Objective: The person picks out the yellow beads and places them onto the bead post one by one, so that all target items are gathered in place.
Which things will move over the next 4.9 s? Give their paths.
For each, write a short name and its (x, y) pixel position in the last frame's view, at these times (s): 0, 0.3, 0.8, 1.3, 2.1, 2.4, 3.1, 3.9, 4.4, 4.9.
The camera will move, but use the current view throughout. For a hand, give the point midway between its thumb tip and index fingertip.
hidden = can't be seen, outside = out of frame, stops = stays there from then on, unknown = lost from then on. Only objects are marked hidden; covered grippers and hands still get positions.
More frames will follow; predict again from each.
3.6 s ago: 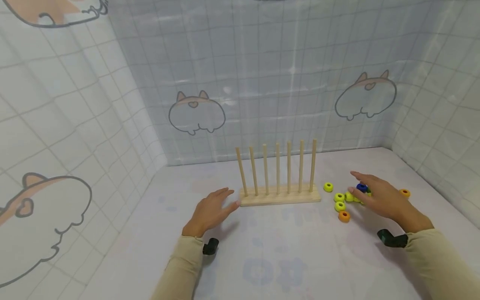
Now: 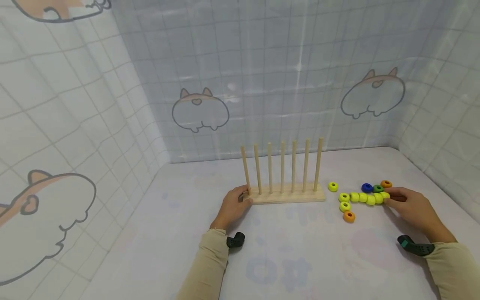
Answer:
yellow bead: (385, 197) (385, 196) (385, 197) (386, 195) (389, 191) (392, 190) (387, 187) (387, 184) (384, 183) (378, 183)
right hand: (383, 197) (382, 197) (382, 196) (381, 195) (387, 189) (387, 187) (382, 187) (382, 184) (378, 183) (372, 182)

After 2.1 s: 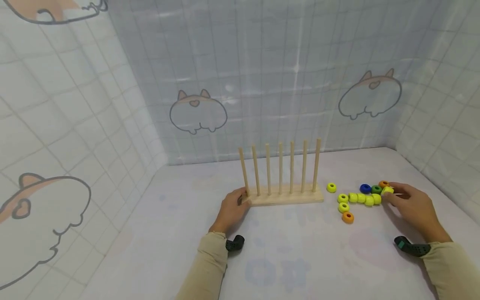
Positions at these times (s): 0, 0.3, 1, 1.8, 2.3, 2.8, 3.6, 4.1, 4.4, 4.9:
yellow bead: (388, 192) (390, 190) (385, 188) (385, 185) (382, 183) (376, 183) (361, 177) (353, 176) (350, 175) (343, 172)
right hand: (385, 189) (386, 187) (381, 187) (380, 184) (376, 183) (371, 183) (356, 175) (349, 173) (345, 172) (337, 169)

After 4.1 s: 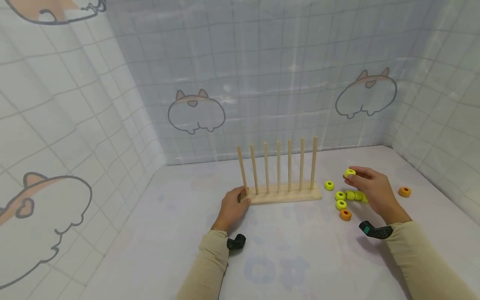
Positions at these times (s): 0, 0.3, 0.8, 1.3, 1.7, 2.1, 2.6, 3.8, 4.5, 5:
yellow bead: (350, 173) (347, 172) (340, 170) (335, 166) (331, 165) (327, 162) (323, 161) (325, 150) (325, 144) (324, 140)
right hand: (346, 170) (342, 170) (335, 167) (328, 163) (324, 163) (320, 161) (317, 160) (319, 149) (319, 144) (318, 139)

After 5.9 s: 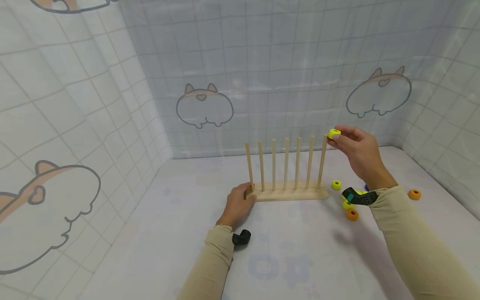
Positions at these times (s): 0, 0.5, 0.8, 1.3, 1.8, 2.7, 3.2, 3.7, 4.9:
yellow bead: (335, 133) (334, 133) (333, 132) (331, 131) (330, 131) (328, 131) (327, 131) (327, 131) (318, 186)

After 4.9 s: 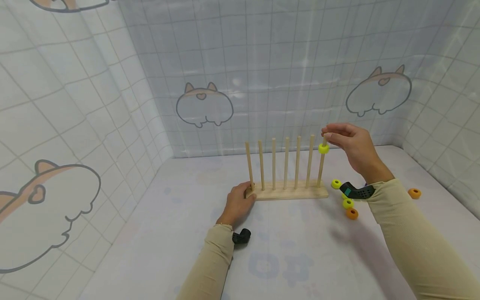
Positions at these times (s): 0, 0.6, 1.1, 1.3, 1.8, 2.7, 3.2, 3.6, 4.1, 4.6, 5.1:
right hand: (320, 131) (326, 138) (338, 155) (341, 160) (349, 168) (361, 176) (370, 180) (375, 180) (379, 182) (380, 184) (384, 186)

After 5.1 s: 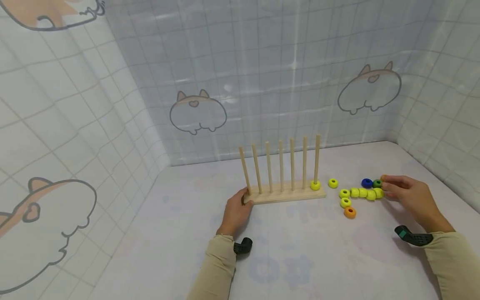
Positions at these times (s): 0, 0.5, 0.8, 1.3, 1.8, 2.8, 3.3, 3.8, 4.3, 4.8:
right hand: (380, 182) (377, 188) (376, 189) (375, 191) (374, 192) (373, 193) (375, 191) (377, 188) (376, 186) (379, 184)

